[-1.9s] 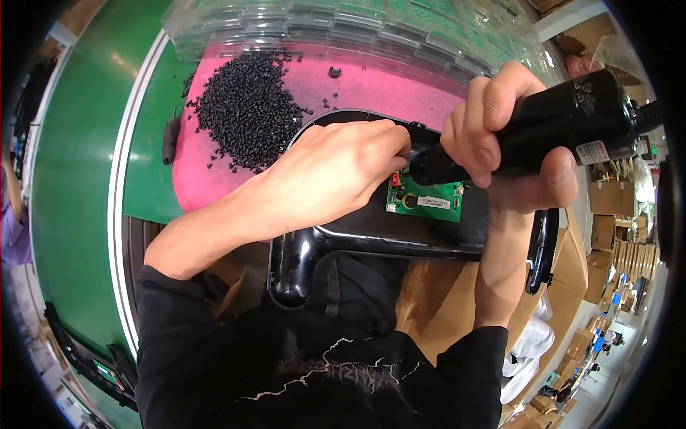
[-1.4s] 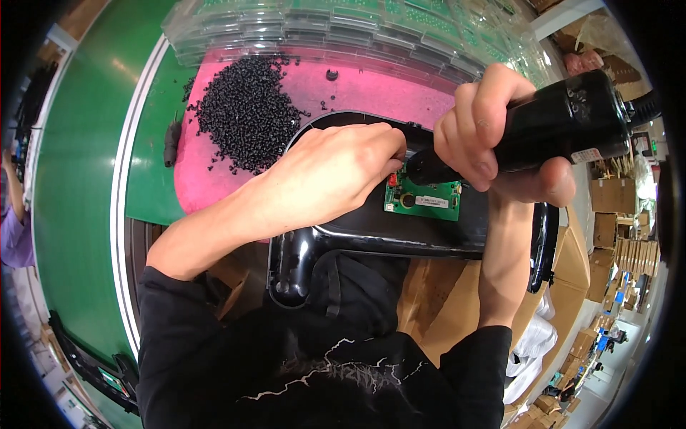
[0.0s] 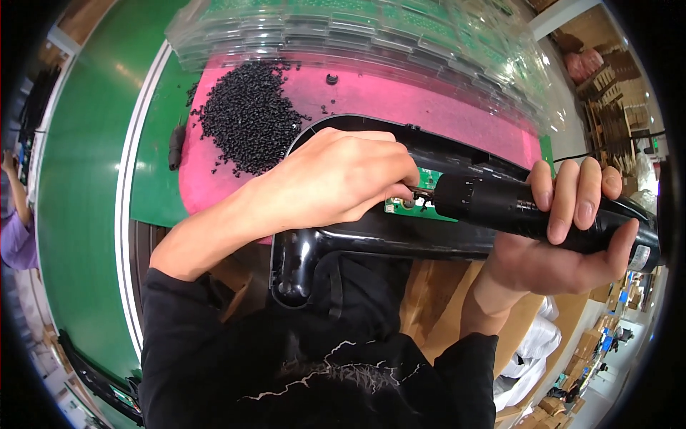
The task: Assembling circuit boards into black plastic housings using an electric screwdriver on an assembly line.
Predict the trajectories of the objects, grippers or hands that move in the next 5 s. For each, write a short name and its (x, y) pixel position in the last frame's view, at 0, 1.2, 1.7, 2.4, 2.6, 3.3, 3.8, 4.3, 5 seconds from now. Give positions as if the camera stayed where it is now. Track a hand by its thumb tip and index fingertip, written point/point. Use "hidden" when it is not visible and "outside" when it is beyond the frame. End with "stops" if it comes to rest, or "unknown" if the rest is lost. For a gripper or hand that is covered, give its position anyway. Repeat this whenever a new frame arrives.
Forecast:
black electric screwdriver: (536, 214) (529, 214) (526, 237) (559, 235) (552, 225) (552, 219) (503, 110) stops
black plastic housing: (397, 220) (397, 220) (397, 220) (397, 220) (397, 220) (397, 220) (397, 220) (460, 219) (470, 218)
left hand: (396, 197)/(404, 179) (401, 189)/(399, 176) (386, 206)/(393, 187) (379, 214)/(400, 185) (377, 218)/(402, 185) (379, 220)/(407, 190) (380, 223)/(405, 190) (387, 217)/(402, 188) (384, 142)/(386, 122)
right hand: (636, 226)/(612, 184) (518, 248)/(509, 181) (573, 293)/(551, 218) (601, 246)/(587, 199) (587, 232)/(571, 185) (588, 249)/(557, 194) (605, 192)/(597, 152) (527, 369)/(555, 374) (536, 383)/(555, 392)

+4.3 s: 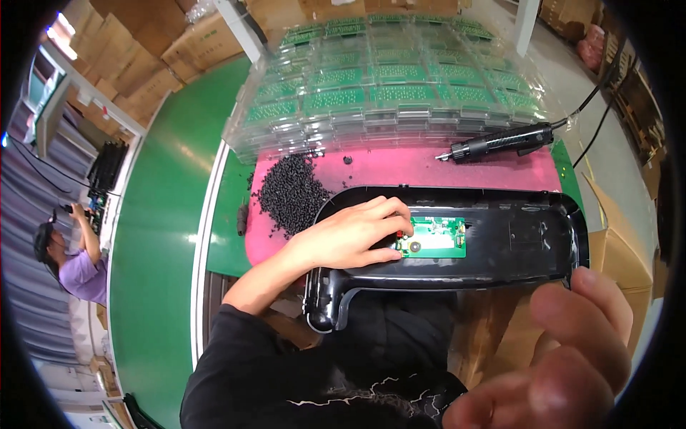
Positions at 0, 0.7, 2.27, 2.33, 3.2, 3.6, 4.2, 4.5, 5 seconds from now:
black plastic housing: (445, 241) (461, 241) hidden hidden (151, 223) stops
black plastic housing: hidden hidden hidden hidden hidden (650, 242) (448, 238) (454, 239) (445, 238)
green circuit board: (432, 237) (429, 235) hidden hidden (150, 227) stops
left hand: (398, 256)/(408, 231) (391, 199)/(391, 183) (197, 179)/(196, 173) (213, 182)/(216, 176) (401, 290)/(404, 228) (376, 257)/(370, 240) (394, 195)/(387, 179) (393, 191)/(389, 185) (380, 190)/(382, 185)
right hand: (510, 361)/(529, 356) (544, 386)/(564, 391) (587, 361)/(591, 365) (579, 364)/(577, 371) (529, 204)/(563, 191) (635, 261)/(642, 253) (478, 215)/(480, 200) (392, 56)/(377, 34) (365, 27)/(353, 13)

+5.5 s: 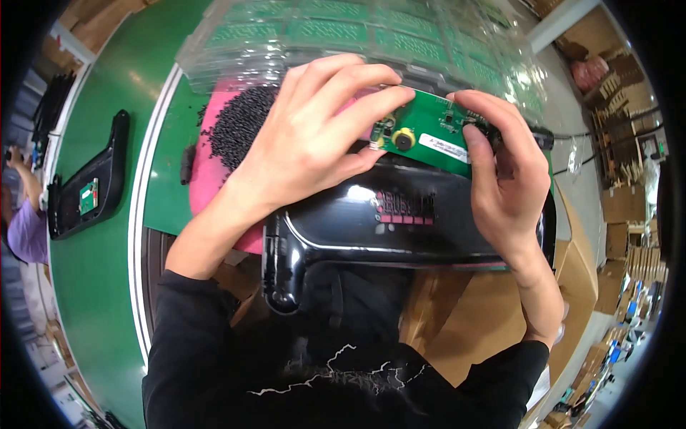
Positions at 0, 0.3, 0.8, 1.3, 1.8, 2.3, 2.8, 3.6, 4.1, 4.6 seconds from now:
black electric screwdriver: (539, 138) (539, 138) (539, 138) (539, 138) (539, 138) (539, 138) (539, 138) (495, 127) (518, 156) (515, 159)
green circuit board: (431, 131) (435, 158) (424, 209) (403, 195) (413, 191) (413, 193) (413, 173) stops
left hand: (358, 146)/(404, 91) (375, 161)/(416, 111) (371, 218)/(410, 164) (358, 209)/(384, 160) (371, 205)/(395, 153) (363, 209)/(379, 158) (291, 121)/(298, 96) (384, 134)/(399, 126) (384, 117)/(396, 108) (388, 141)/(393, 124)
right hand: (471, 128)/(463, 100) (504, 157)/(505, 131) (463, 236)/(476, 196) (445, 217)/(453, 181) (456, 214)/(460, 175) (449, 217)/(452, 176) (544, 135)/(550, 120) (565, 107)/(545, 81) (598, 168)/(597, 137) (596, 176)/(597, 147)

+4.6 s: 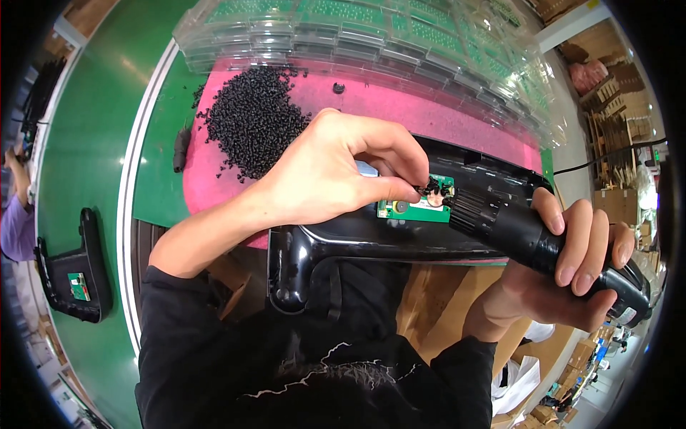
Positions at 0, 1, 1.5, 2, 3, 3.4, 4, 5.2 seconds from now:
black electric screwdriver: (541, 247) (580, 185) (577, 166) (562, 216) (520, 176) (499, 166) (484, 141) (509, 208)
left hand: (407, 193)/(416, 174) (371, 175)/(404, 172) (357, 172)/(404, 171) (395, 184)/(425, 171) (402, 125)/(386, 122) (372, 157)/(374, 147) (366, 172)/(376, 158) (395, 184)/(396, 169)
right hand: (606, 308)/(618, 261) (594, 178)/(581, 148) (592, 163)/(572, 133) (633, 234)/(621, 204) (578, 164)/(547, 127) (554, 157)/(520, 120) (501, 154)/(469, 103) (620, 278)/(609, 225)

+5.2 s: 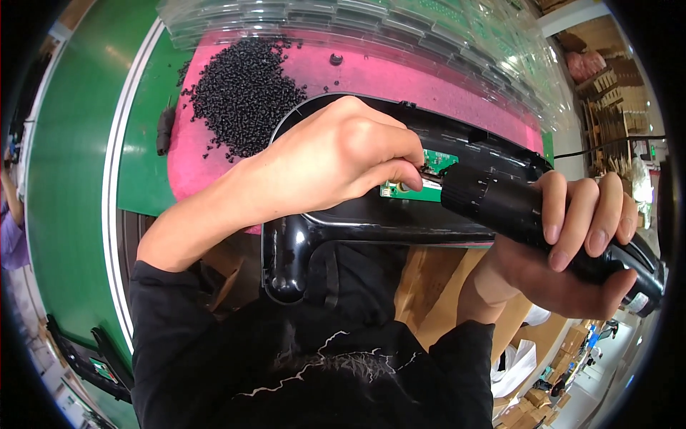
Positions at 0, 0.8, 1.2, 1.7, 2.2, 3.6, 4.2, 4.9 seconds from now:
black electric screwdriver: (547, 225) (533, 209) (505, 194) (502, 192) (486, 178) (540, 190) (539, 187) (540, 166)
green circuit board: (419, 176) (419, 176) (419, 176) (419, 176) (419, 176) (419, 176) (419, 176) (405, 168)
left hand: (412, 179)/(413, 164) (397, 159)/(408, 141) (376, 136)/(390, 123) (366, 158)/(389, 138) (360, 167)/(380, 145) (353, 89)/(350, 66) (368, 103)/(397, 84) (349, 117)/(370, 95)
right hand: (626, 286)/(620, 236) (602, 254)/(585, 193) (536, 194)/(511, 151) (469, 233)/(466, 158) (463, 264)/(439, 164) (564, 194)/(544, 154) (546, 199)/(526, 154) (557, 174)/(526, 141)

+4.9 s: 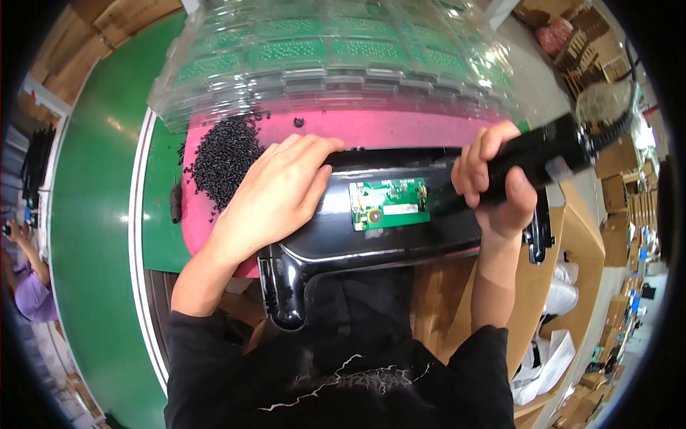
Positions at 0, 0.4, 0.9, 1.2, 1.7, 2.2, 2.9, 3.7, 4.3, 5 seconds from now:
black electric screwdriver: (514, 166) (495, 140) (475, 118) stops
black plastic housing: (394, 212) (398, 214) (406, 205) (166, 26) (78, 195) (81, 259) stops
black plastic housing: hidden hidden hidden (522, 310) (553, 290) (593, 149) (419, 215) (406, 225) (398, 221) (398, 221)
green circuit board: (389, 203) (388, 207) (372, 216) (160, 153) (107, 221) (84, 264) stops
green circuit board: hidden hidden hidden hidden hidden hidden hidden outside (418, 157) (401, 215)
left hand: (323, 171)/(337, 146) (327, 173)/(340, 146) (304, 185)/(313, 176) (103, 214)/(113, 211) (70, 243)/(77, 220) (96, 188)/(94, 160) (360, 166)/(354, 152) (341, 186)/(346, 171) (358, 177)/(374, 122) (353, 239)/(361, 197)
right hand: (518, 177)/(487, 150) (508, 99)/(486, 104) (568, 186)/(583, 163) (543, 290)/(544, 295) (563, 278)/(560, 283) (574, 260)/(579, 257) (495, 90)/(501, 81) outside (463, 145)/(458, 114) (442, 235)/(447, 195)

